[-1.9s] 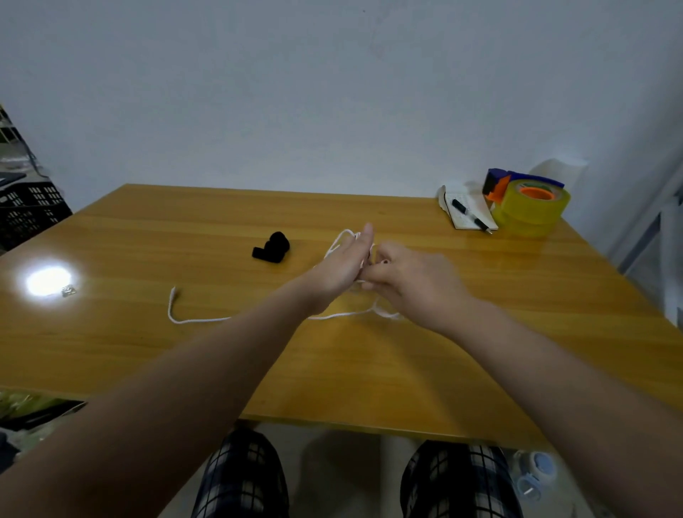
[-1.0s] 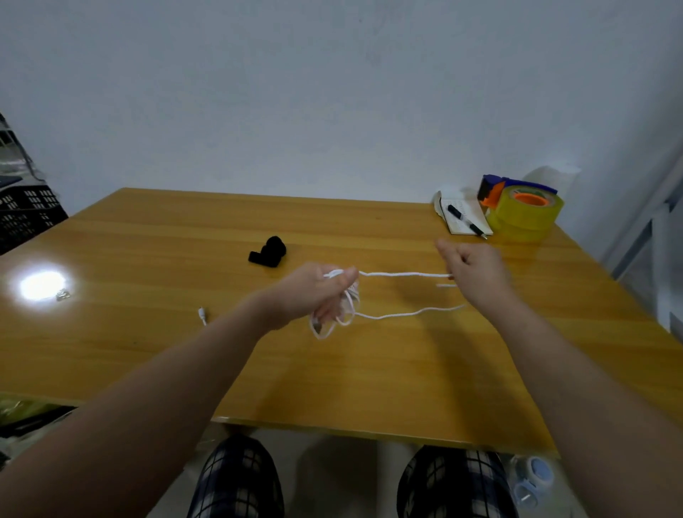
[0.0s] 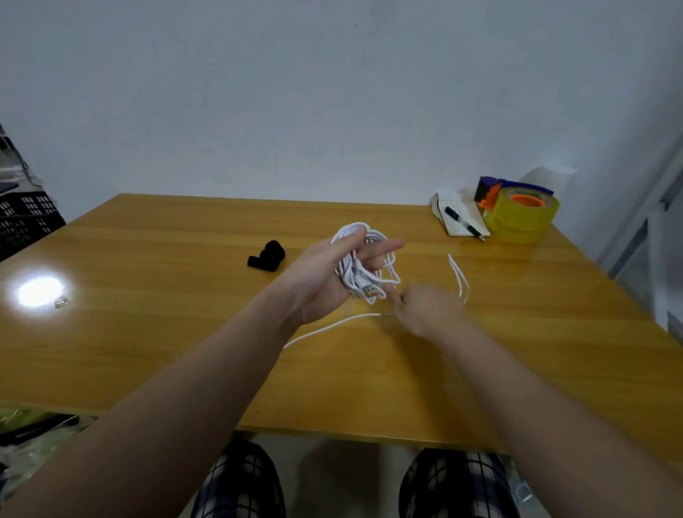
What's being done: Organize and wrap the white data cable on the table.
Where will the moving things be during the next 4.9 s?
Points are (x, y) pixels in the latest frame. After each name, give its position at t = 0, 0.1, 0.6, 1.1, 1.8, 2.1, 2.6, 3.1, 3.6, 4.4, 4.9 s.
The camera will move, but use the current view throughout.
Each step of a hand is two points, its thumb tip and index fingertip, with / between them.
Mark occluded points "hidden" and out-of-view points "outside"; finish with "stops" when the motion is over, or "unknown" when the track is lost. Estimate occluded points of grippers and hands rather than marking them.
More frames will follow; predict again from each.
white data cable: (361, 267) (360, 266) (300, 245) (362, 288) (346, 267) (341, 266) (321, 286) (324, 258) (335, 257) (341, 279) (335, 251)
left hand: (364, 229)/(383, 238) (362, 231)/(379, 239) (310, 234)/(309, 222) (371, 230)/(408, 266) (355, 226)/(338, 255) (334, 222)/(316, 262) (318, 248)/(307, 276) (304, 212)/(298, 255) (340, 233)/(347, 259) (376, 266)/(347, 282) (322, 199)/(311, 245)
right hand: (383, 281)/(403, 306) (377, 289)/(398, 310) (362, 310)/(357, 306) (370, 258)/(383, 260) (412, 245)/(430, 272) (425, 233)/(415, 235) (437, 202)/(430, 211) (424, 266)/(424, 272) (367, 315)/(336, 317) (373, 262)/(381, 266) (412, 244)/(406, 260)

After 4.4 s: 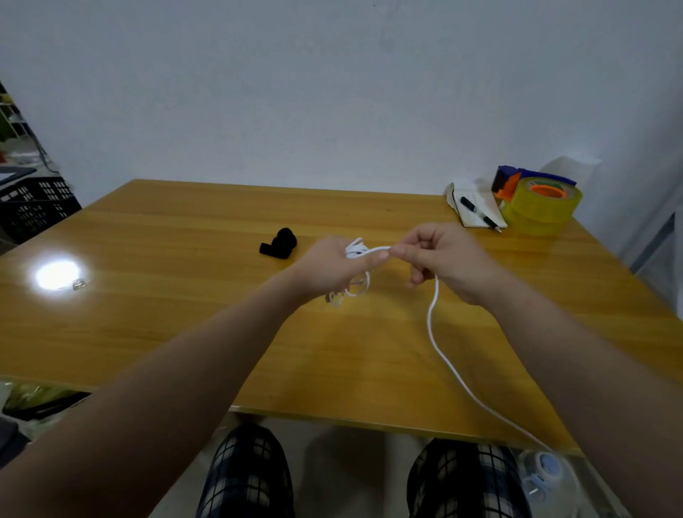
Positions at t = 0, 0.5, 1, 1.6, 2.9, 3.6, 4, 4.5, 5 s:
white data cable: (355, 267) (350, 239) (345, 230) (299, 253) (384, 262) (354, 290) (376, 270) (400, 258) (397, 246)
left hand: (391, 255)/(361, 271) (338, 185)/(326, 231) (330, 205)/(336, 214) (347, 245)/(336, 272) (373, 222)/(382, 261) (385, 264)/(351, 278) (362, 219)/(371, 269) (351, 235)/(361, 249) (396, 316)/(399, 284)
right hand: (389, 250)/(396, 254) (428, 234)/(422, 250) (385, 306)/(368, 288) (376, 277)/(367, 277) (422, 252)/(392, 270) (376, 264)/(402, 194) (353, 258)/(359, 249) (414, 221)/(404, 253) (421, 215)/(406, 244)

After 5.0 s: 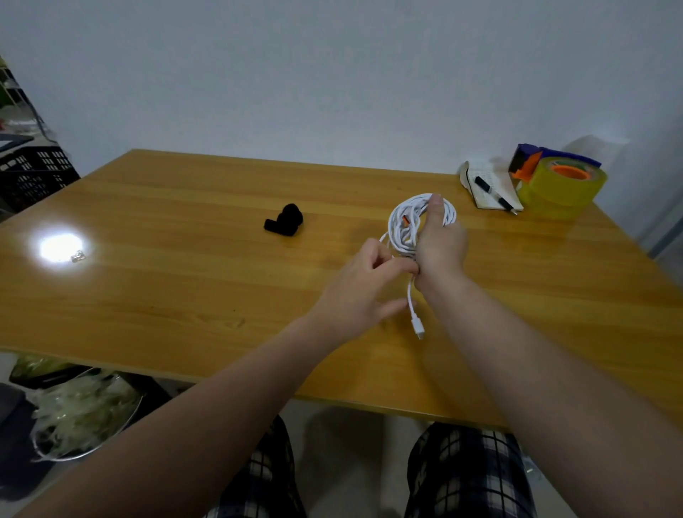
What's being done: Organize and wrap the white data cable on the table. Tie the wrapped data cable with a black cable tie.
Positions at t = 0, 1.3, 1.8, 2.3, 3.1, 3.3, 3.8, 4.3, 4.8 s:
white data cable: (411, 225) (351, 251) (351, 277) (320, 282) (283, 241) (280, 246) (325, 293) (353, 283) (346, 269)
black cable tie strap: (286, 221) (286, 221) (286, 221) (286, 221) (286, 221) (287, 216) (340, 244) (369, 240) (399, 242)
left hand: (408, 299)/(413, 265) (351, 247)/(347, 242) (343, 259)/(343, 256) (313, 244)/(313, 245) (262, 203)/(272, 224) (259, 214)/(265, 225) (329, 251)/(333, 225) (340, 245)/(343, 250) (323, 241)/(325, 248)
right hand: (439, 192)/(420, 223) (357, 235)/(340, 244) (341, 288)/(339, 268) (303, 279)/(307, 208) (265, 229)/(270, 211) (295, 224)/(283, 206) (346, 248)/(349, 252) (363, 257)/(358, 263) (418, 242)/(410, 229)

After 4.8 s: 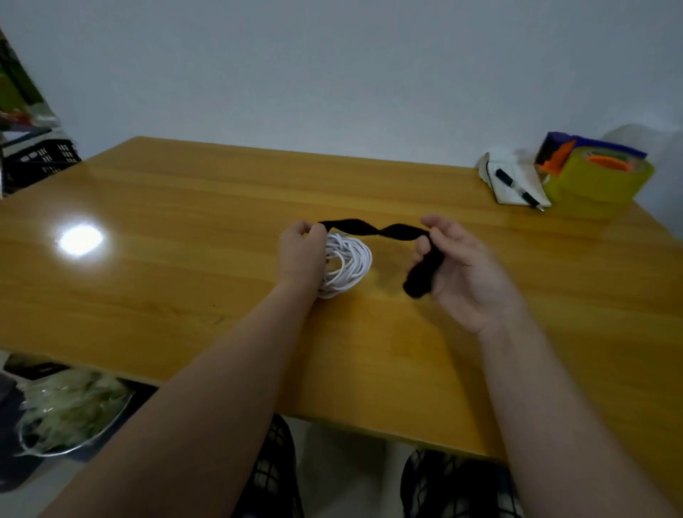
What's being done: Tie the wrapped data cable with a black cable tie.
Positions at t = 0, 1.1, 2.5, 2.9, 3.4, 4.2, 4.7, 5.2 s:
white data cable: (344, 264) (356, 340) (361, 319) (357, 319) (365, 321) (384, 328) stops
black cable tie strap: (403, 233) (388, 279) (381, 259) (377, 263) (381, 263) (401, 262) (390, 268) (395, 280)
left hand: (318, 230)/(319, 238) (370, 274)/(382, 271) (358, 232)/(355, 264) (357, 233)/(346, 267) (368, 225)/(359, 258) (384, 253)/(395, 268) (381, 268)/(386, 289) (376, 259)/(389, 274)
right hand: (426, 232)/(417, 216) (392, 252)/(391, 277) (379, 287)/(375, 281) (374, 305)/(373, 296) (375, 292)/(378, 288) (369, 321)/(383, 276) (373, 319)/(390, 287) (368, 329)/(388, 285)

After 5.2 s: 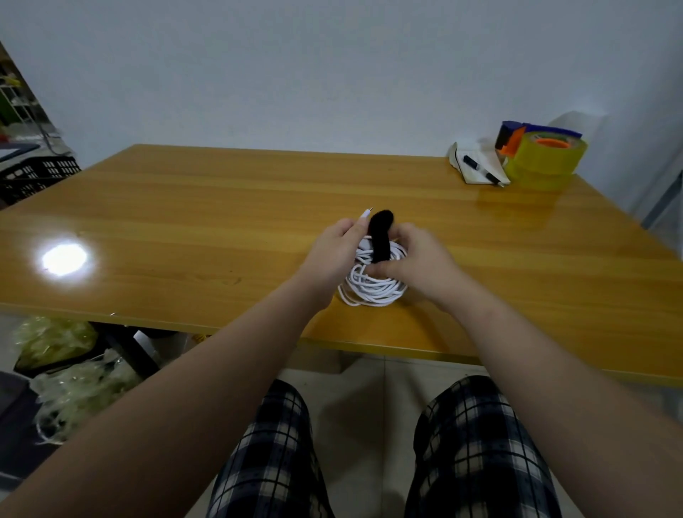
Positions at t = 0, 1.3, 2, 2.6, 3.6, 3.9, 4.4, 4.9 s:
white data cable: (372, 273) (369, 274) (381, 261) (366, 258) (360, 263) (361, 263) (365, 256) (366, 259)
black cable tie strap: (381, 233) (380, 245) (384, 242) (373, 235) (376, 186) (376, 215) (391, 218) (390, 211)
left hand: (365, 214)/(376, 228) (378, 253)/(364, 246) (381, 237)/(372, 231) (372, 231)/(354, 230) (359, 235)/(356, 228) (357, 222)/(356, 235) (369, 223)/(357, 230) (377, 236)/(383, 219)
right hand: (362, 272)/(376, 239) (362, 268)/(363, 233) (381, 262)/(371, 227) (371, 250)/(379, 216) (382, 171)/(380, 171) (383, 183)/(385, 189) (381, 226)/(384, 212) (385, 207)/(386, 197)

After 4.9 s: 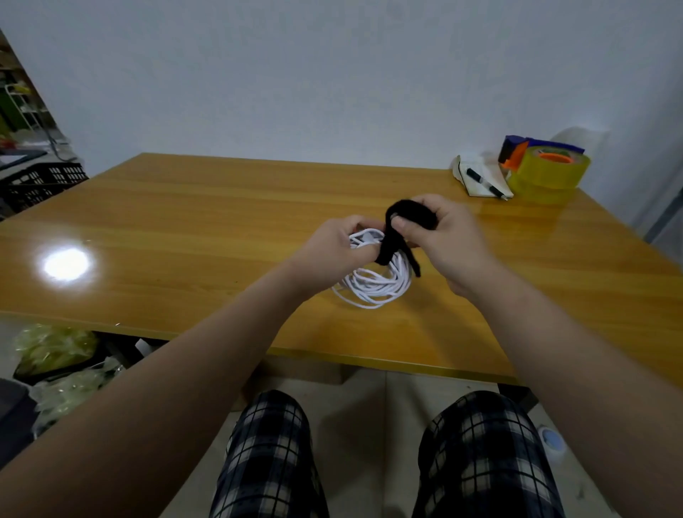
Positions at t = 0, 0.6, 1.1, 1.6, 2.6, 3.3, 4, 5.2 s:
white data cable: (372, 272) (374, 299) (364, 287) (388, 289) (377, 272) (363, 277) (364, 269) (356, 278)
black cable tie strap: (397, 225) (411, 229) (384, 263) (398, 239) (386, 247) (369, 261) (370, 246) (365, 252)
left hand: (383, 250)/(390, 233) (392, 269)/(389, 263) (383, 262)/(374, 248) (403, 270)/(391, 255) (387, 242)/(368, 245) (364, 231)/(355, 249) (370, 229)/(351, 238) (364, 242)/(358, 255)
right hand: (392, 221)/(393, 212) (437, 171)/(407, 200) (386, 224)/(390, 260) (387, 219)/(393, 221) (377, 269)/(378, 235) (368, 259)/(361, 256) (381, 247)/(379, 246) (374, 257)/(357, 261)

